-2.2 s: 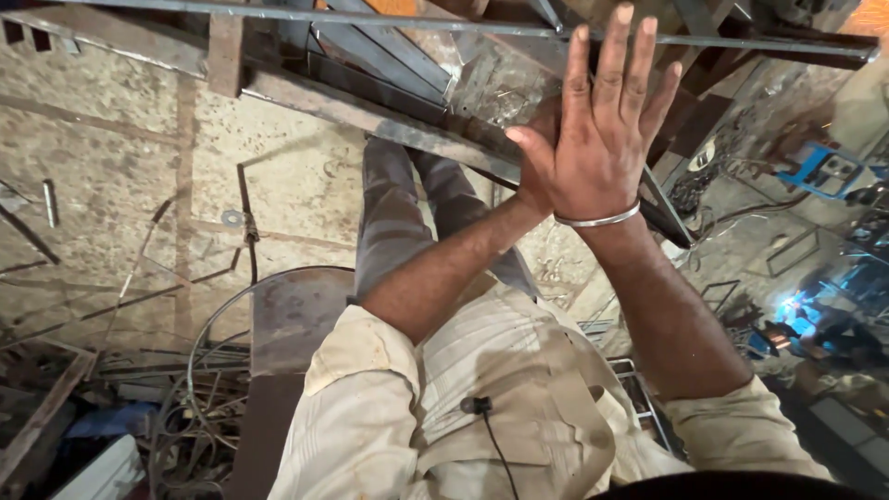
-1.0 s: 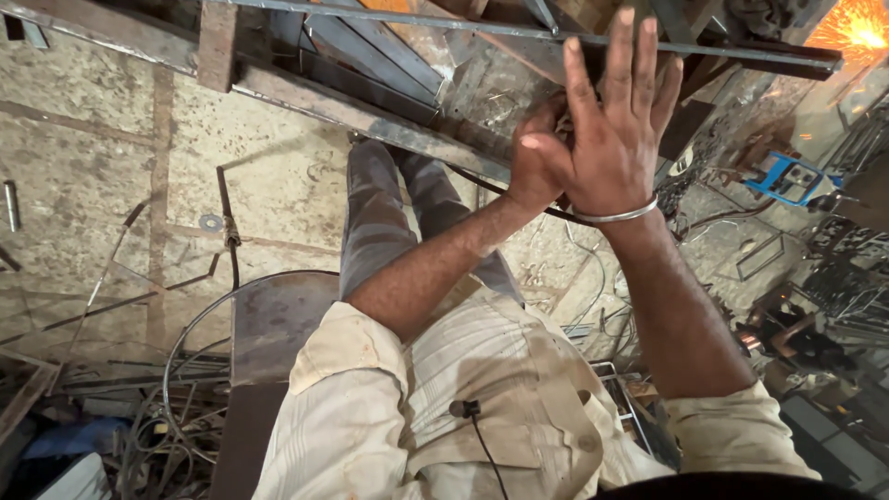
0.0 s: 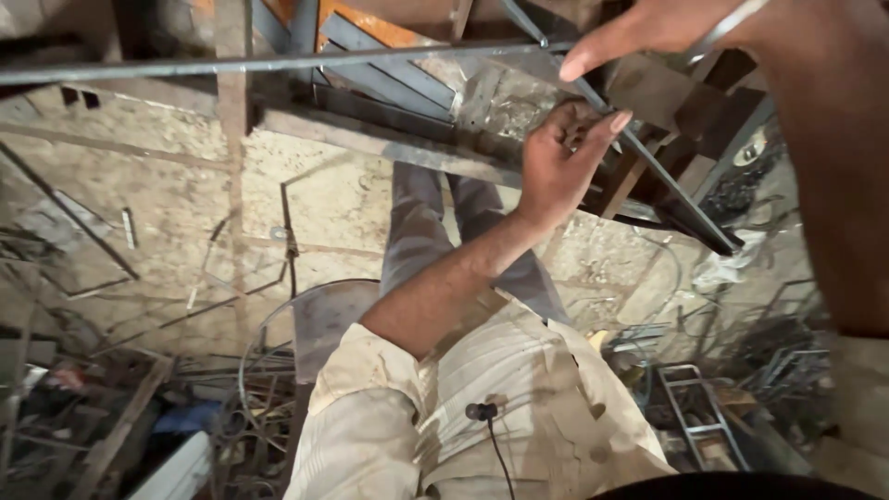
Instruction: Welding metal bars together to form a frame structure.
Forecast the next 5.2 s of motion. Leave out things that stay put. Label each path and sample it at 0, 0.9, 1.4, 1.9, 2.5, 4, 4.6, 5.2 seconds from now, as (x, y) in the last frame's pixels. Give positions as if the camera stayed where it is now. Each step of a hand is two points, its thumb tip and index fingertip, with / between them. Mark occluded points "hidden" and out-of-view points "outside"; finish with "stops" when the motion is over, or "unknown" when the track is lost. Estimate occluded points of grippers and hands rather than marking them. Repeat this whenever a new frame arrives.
black MIG welding torch: hidden hidden hidden hidden hidden hidden (716, 197) (759, 196)
left hand: (620, 121)/(610, 130) (616, 119)/(603, 132) (600, 129)/(589, 135) (596, 125)/(587, 127) (596, 123)/(586, 135) (589, 134)/(582, 142) (532, 125)/(525, 120) (534, 108)/(529, 109)

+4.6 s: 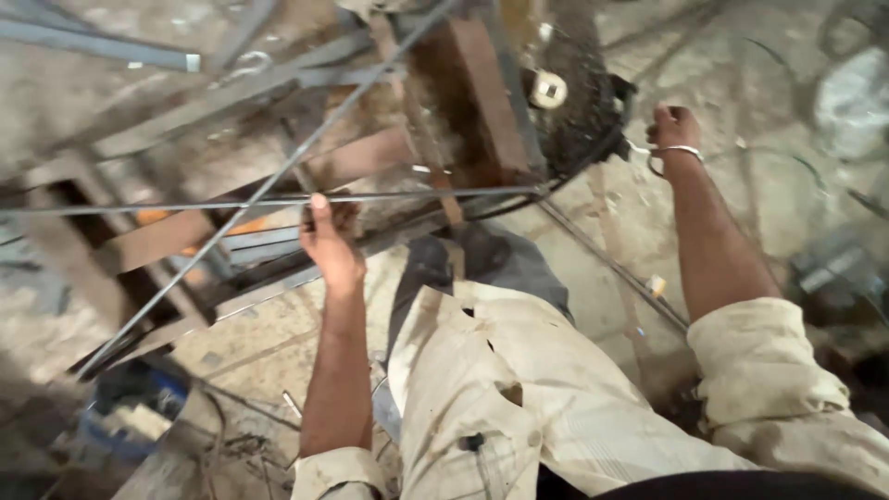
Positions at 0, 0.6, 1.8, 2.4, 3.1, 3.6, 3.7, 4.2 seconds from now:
black MIG welding torch: (621, 104) (661, 72) (391, 217) (332, 222) (318, 226) stops
left hand: (316, 200)/(322, 197) (314, 188)/(323, 187) (347, 176)/(359, 182) (346, 173)/(350, 168) (350, 171)/(351, 164) (337, 169)/(333, 157) (337, 170)/(330, 157) (342, 171)/(349, 166)
right hand: (656, 102)/(659, 109) (658, 92)/(673, 77) (435, 247)/(449, 239) (381, 249)/(401, 241) (366, 255)/(389, 242) (363, 251)/(388, 239) (365, 250)/(389, 240) (370, 250)/(395, 242)

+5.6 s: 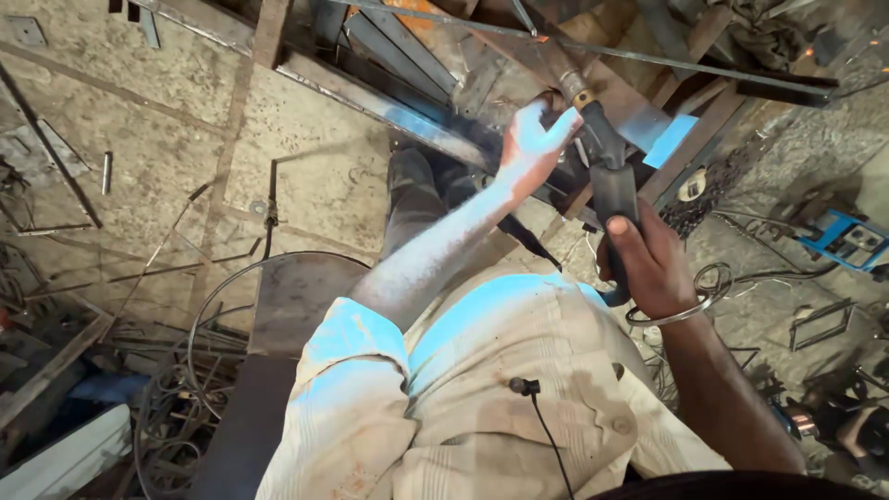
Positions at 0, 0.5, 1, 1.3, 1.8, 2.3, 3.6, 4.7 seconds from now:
black MIG welding torch: (608, 156) (610, 154) (631, 155) (601, 156) (602, 156) (640, 146) (683, 208) (655, 254)
left hand: (578, 112)/(578, 111) (579, 113)/(570, 108) (580, 102)/(568, 113) (565, 108)/(566, 108) (565, 101)/(564, 105) (551, 94)/(540, 115) (537, 81)/(533, 92) (566, 133)/(544, 128)
right hand: (615, 216)/(604, 217) (617, 213)/(604, 214) (627, 213)/(612, 192) (605, 214)/(591, 198) (617, 200)/(590, 206) (638, 195)/(612, 187) (676, 252)/(644, 236) (636, 272)/(614, 253)

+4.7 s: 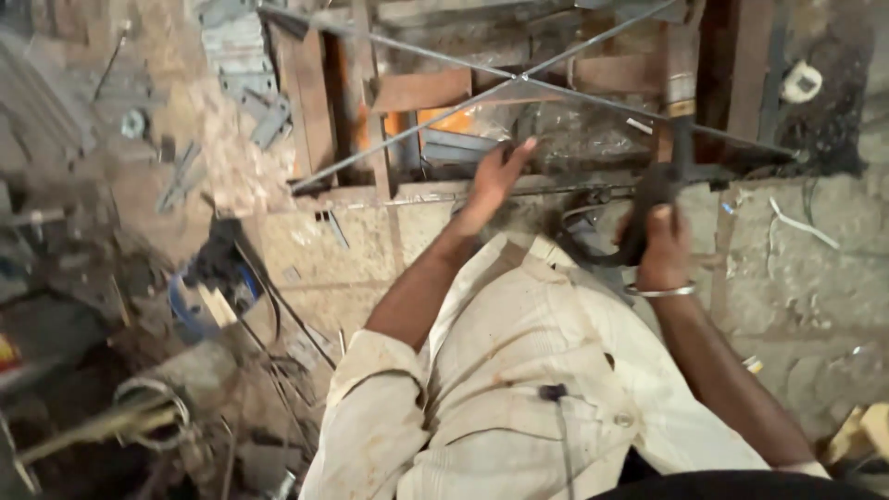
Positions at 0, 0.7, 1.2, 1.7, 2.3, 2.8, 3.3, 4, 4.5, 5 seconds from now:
black MIG welding torch: (671, 174) (592, 138) (581, 138) (579, 135) (577, 136) stops
left hand: (527, 138)/(522, 144) (580, 134)/(560, 129) (571, 140)/(549, 150) (571, 138)/(549, 140) (567, 136)/(552, 143) (545, 140)/(545, 129) (555, 135)/(543, 144) (563, 139)/(550, 156) (561, 140)/(534, 139) (562, 138)/(546, 139)
right hand: (657, 202)/(637, 197) (588, 173)/(578, 175) (574, 159)/(563, 166) (573, 153)/(563, 156) (570, 153)/(565, 149) (564, 154)/(569, 142) (566, 153)/(558, 152) stops

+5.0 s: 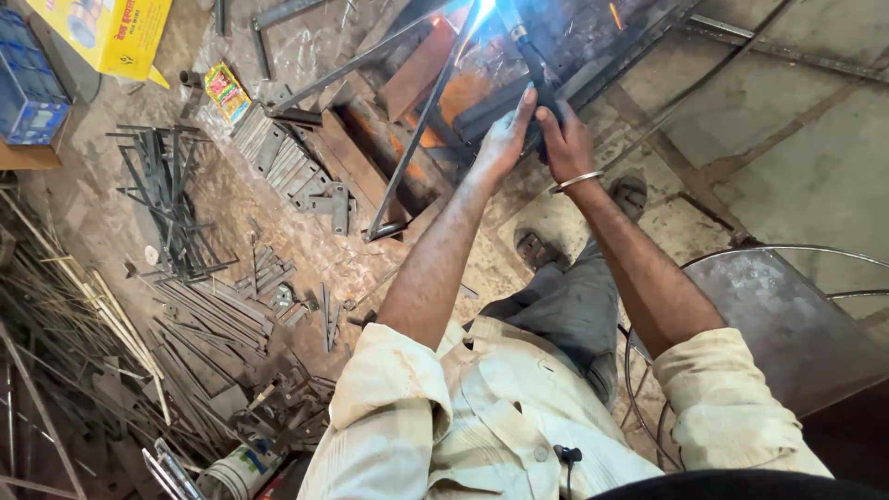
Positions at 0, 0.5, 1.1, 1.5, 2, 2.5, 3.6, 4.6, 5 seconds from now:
black MIG welding torch: (539, 81) (548, 77) (593, 78) (566, 109) (482, 149) (523, 158) (516, 157) stops
left hand: (528, 95)/(528, 100) (532, 97)/(535, 114) (515, 127)/(507, 125) (488, 301)/(484, 304) (530, 336)/(524, 326) (461, 280)/(463, 269) (520, 175)/(502, 178) (511, 174)/(499, 175) (510, 174)/(499, 172)
right hand: (540, 107)/(540, 110) (548, 115)/(543, 113) (596, 129)/(596, 117) (568, 144)/(562, 144) (482, 178)/(495, 170) (526, 196)/(524, 177) (527, 181)/(530, 175) (522, 184)/(528, 167) (521, 182)/(527, 169)

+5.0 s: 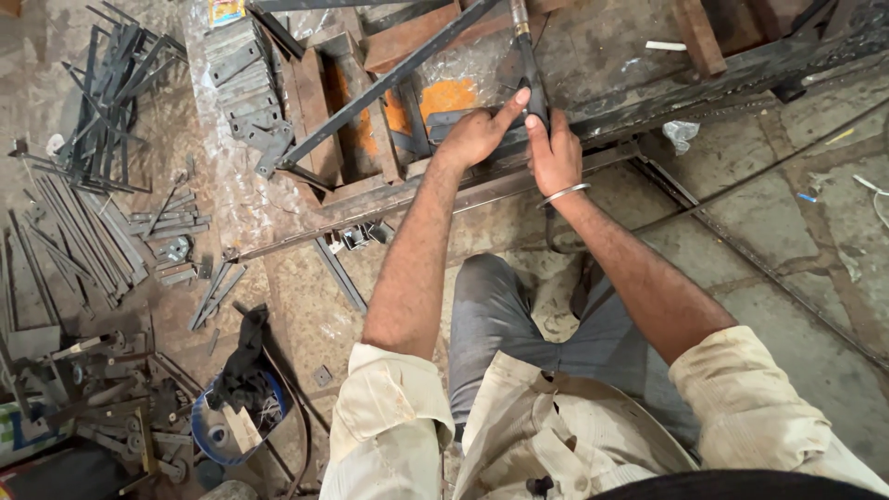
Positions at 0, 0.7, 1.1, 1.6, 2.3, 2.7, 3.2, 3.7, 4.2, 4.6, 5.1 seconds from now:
black MIG welding torch: (532, 86) (520, 79) (516, 54) (512, 58) (534, 61) (526, 86) stops
left hand: (522, 97)/(496, 129) (510, 95)/(504, 107) (513, 81)/(496, 99) (506, 83)/(485, 119) (530, 89)/(505, 123) (520, 108)/(484, 138) (513, 103)/(482, 140) (509, 102)/(480, 138) (511, 105)/(493, 132) (510, 111)/(501, 118) (509, 105)/(489, 129)
right hand: (530, 116)/(537, 117) (519, 110)/(522, 118) (519, 96)/(530, 98) (514, 98)/(520, 113) (535, 106)/(540, 99) (529, 125)/(529, 128) (522, 121)/(527, 122) stops

